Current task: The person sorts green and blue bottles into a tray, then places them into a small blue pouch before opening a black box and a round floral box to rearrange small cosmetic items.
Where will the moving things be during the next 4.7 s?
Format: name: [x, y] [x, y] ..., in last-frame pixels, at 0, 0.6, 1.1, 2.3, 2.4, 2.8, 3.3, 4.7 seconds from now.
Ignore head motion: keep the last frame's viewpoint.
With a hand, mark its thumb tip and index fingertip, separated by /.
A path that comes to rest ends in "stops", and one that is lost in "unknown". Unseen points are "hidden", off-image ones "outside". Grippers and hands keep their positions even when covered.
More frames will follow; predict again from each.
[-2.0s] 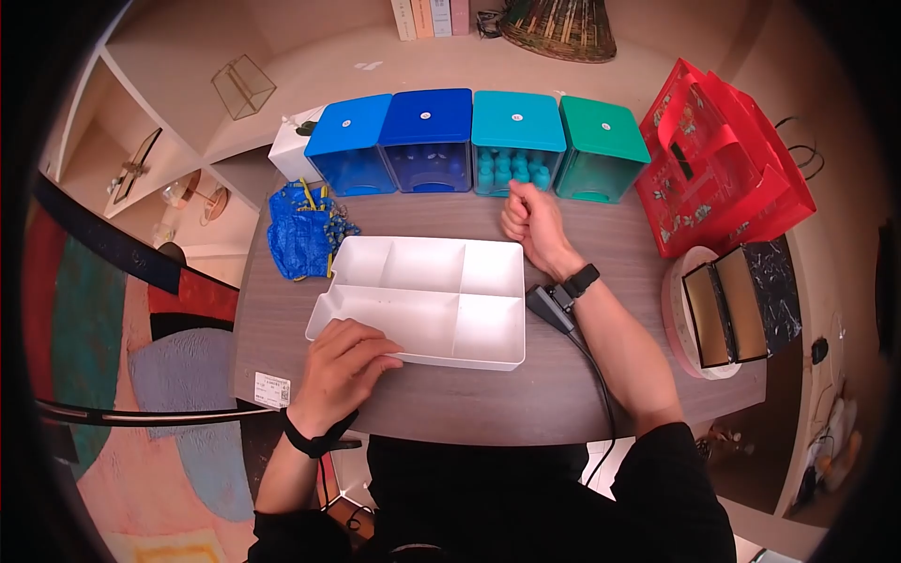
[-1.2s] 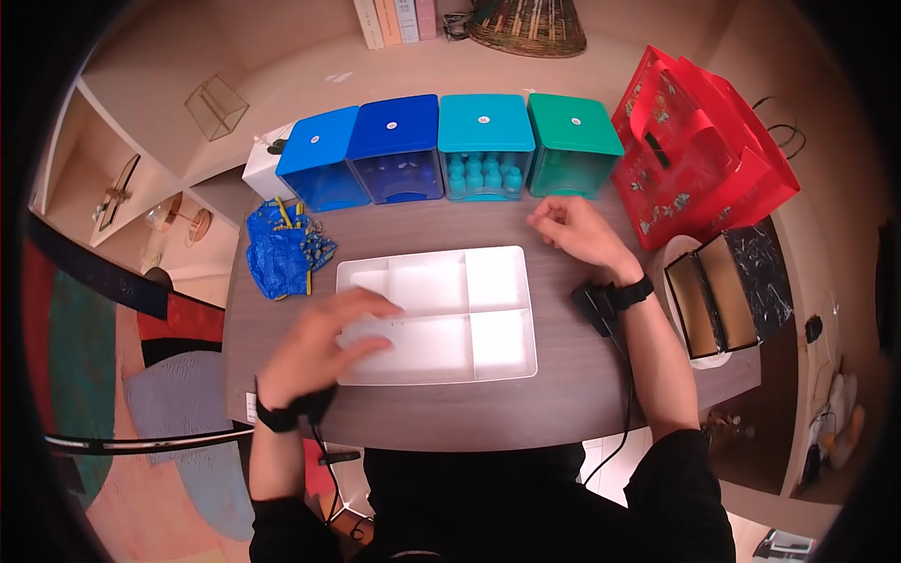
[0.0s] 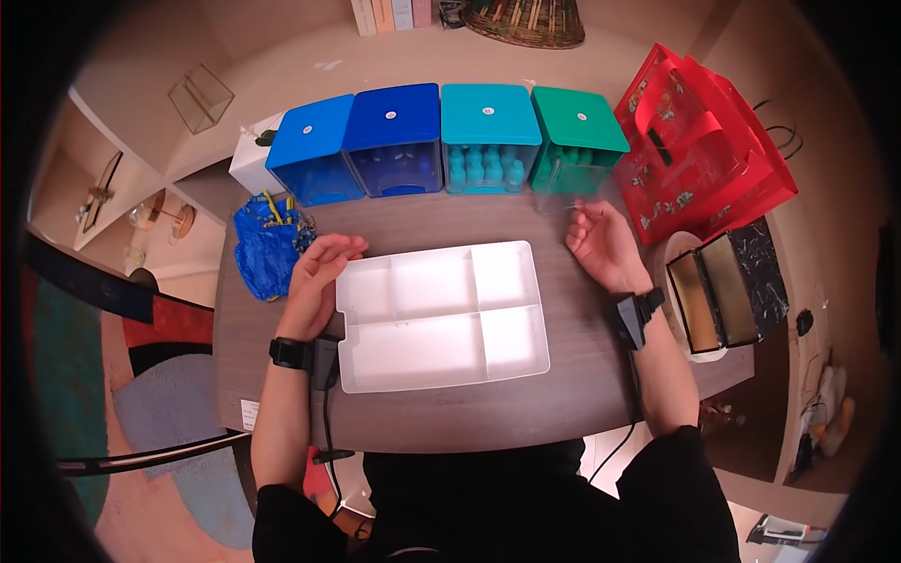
clear drawer of green box: [572, 183] [559, 217] stops
left hand: [343, 259]/[346, 239] [371, 282]/[376, 258] [371, 278]/[378, 256] stops
right hand: [587, 204]/[579, 204] [619, 236]/[611, 225] [592, 203]/[586, 196] [583, 217]/[557, 177] [574, 221]/[550, 180] [567, 227]/[557, 181] [584, 230]/[568, 195] [585, 228]/[573, 213]

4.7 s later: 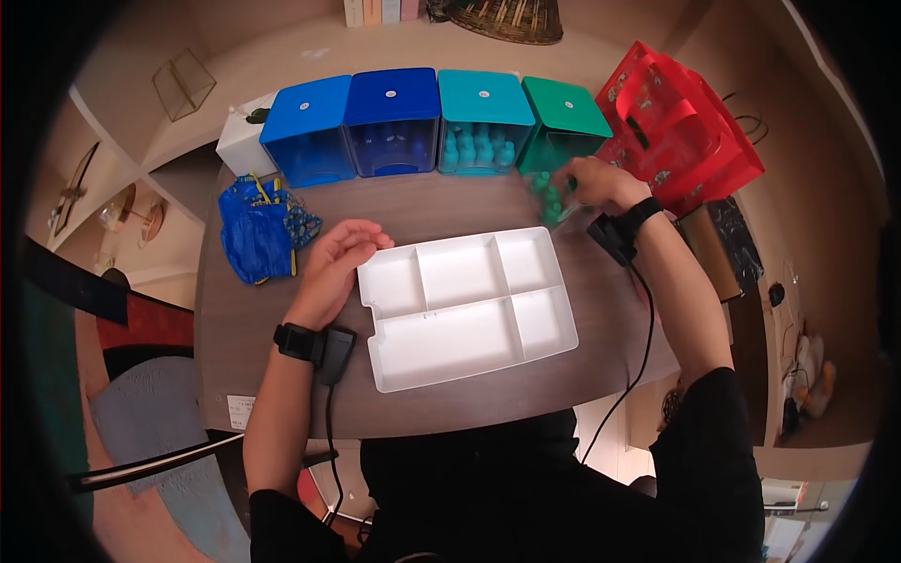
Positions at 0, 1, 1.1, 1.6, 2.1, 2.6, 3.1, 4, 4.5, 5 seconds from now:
bunch of small green bottles: [567, 184] [564, 188] [565, 184] [546, 253] [519, 259] [521, 257] [516, 258] [509, 250] stops
right hand: [572, 206]/[559, 193] [575, 203]/[554, 184] [577, 204]/[559, 181] [557, 270]/[531, 232] [525, 277]/[503, 243] [551, 274]/[526, 239] [531, 275]/[522, 240] [521, 271]/[520, 232] [592, 155]/[592, 127] [549, 220]/[531, 183]

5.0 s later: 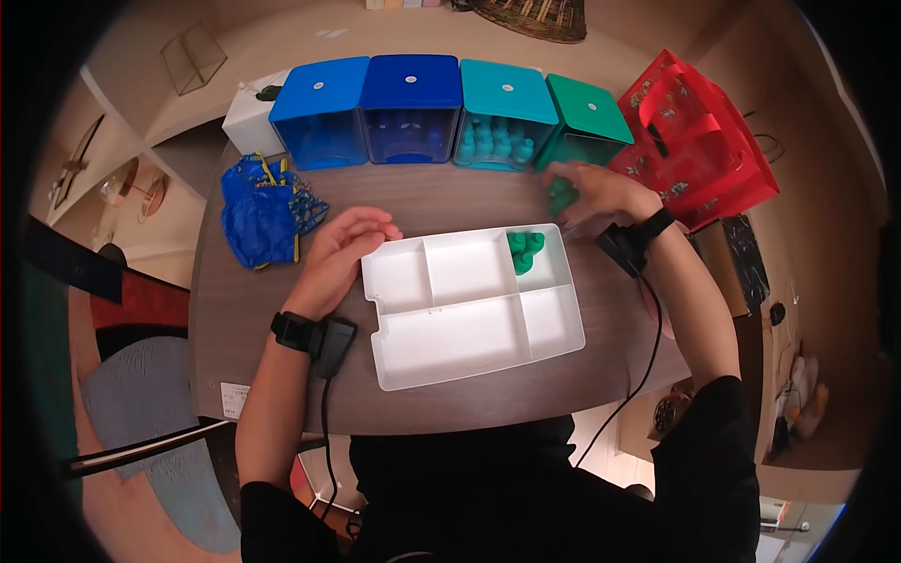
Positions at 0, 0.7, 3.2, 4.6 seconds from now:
clear drawer of green box: [579, 190] [579, 190] [576, 191] [565, 149]
bunch of small green bottles: [560, 194] [587, 177] [540, 273] [540, 273]
right hand: [563, 222]/[548, 183] [587, 203]/[578, 178] [610, 222]/[613, 207] [579, 148]/[585, 101]

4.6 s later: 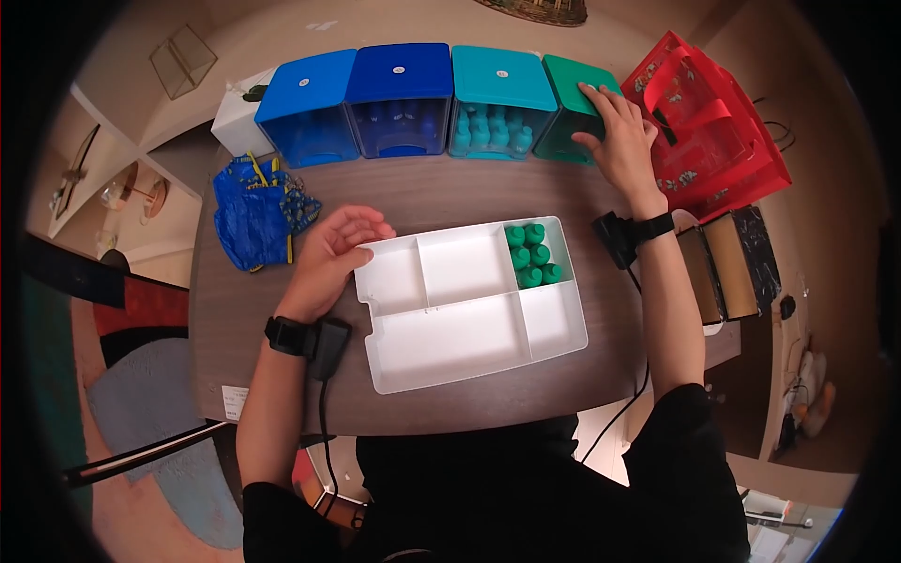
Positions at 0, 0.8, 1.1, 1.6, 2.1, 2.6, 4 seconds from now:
clear drawer of dark blue box: [401, 127] [401, 127] [401, 127] [399, 131] [403, 165] stops
left hand: [369, 254]/[380, 219] [374, 247]/[375, 221] [350, 183]/[370, 156] [369, 150]/[384, 134] [357, 221]/[380, 201] [420, 179]/[422, 158] [424, 167]/[428, 135]

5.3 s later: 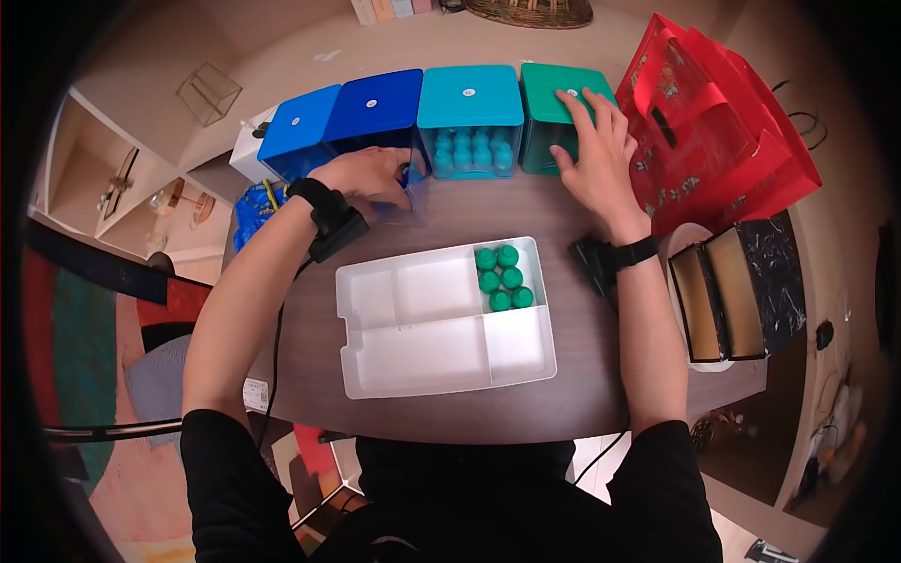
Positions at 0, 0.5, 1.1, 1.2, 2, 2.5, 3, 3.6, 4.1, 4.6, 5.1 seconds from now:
left hand: [408, 214]/[419, 176] [402, 217]/[413, 192] [401, 212]/[414, 189] [400, 211]/[411, 190] [404, 220]/[409, 203] [404, 208]/[409, 194] [401, 215]/[413, 175] [392, 208]/[398, 175] [398, 218]/[413, 188] stops

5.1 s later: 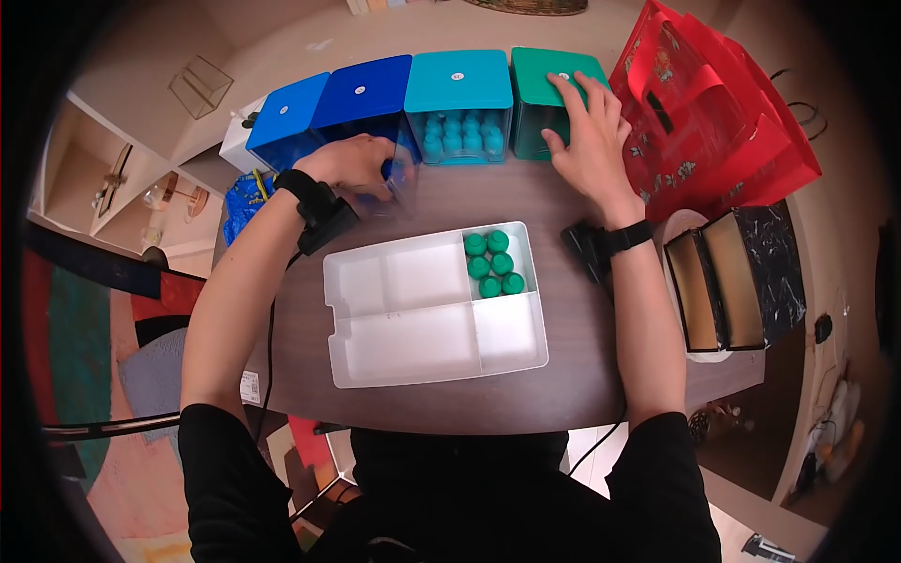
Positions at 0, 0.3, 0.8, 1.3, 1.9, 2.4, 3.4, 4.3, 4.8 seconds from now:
bunch of small blue bottles: [387, 169] [387, 171] [387, 170] [381, 158] [356, 148] [414, 280] [427, 276] [431, 268] [417, 271]
left hand: [385, 204]/[402, 175] [380, 202]/[403, 177] [384, 203]/[396, 182] [377, 187]/[397, 169] [352, 173]/[373, 152] [397, 295]/[431, 275] [413, 289]/[436, 260] [407, 299]/[444, 293] [411, 291]/[427, 275]

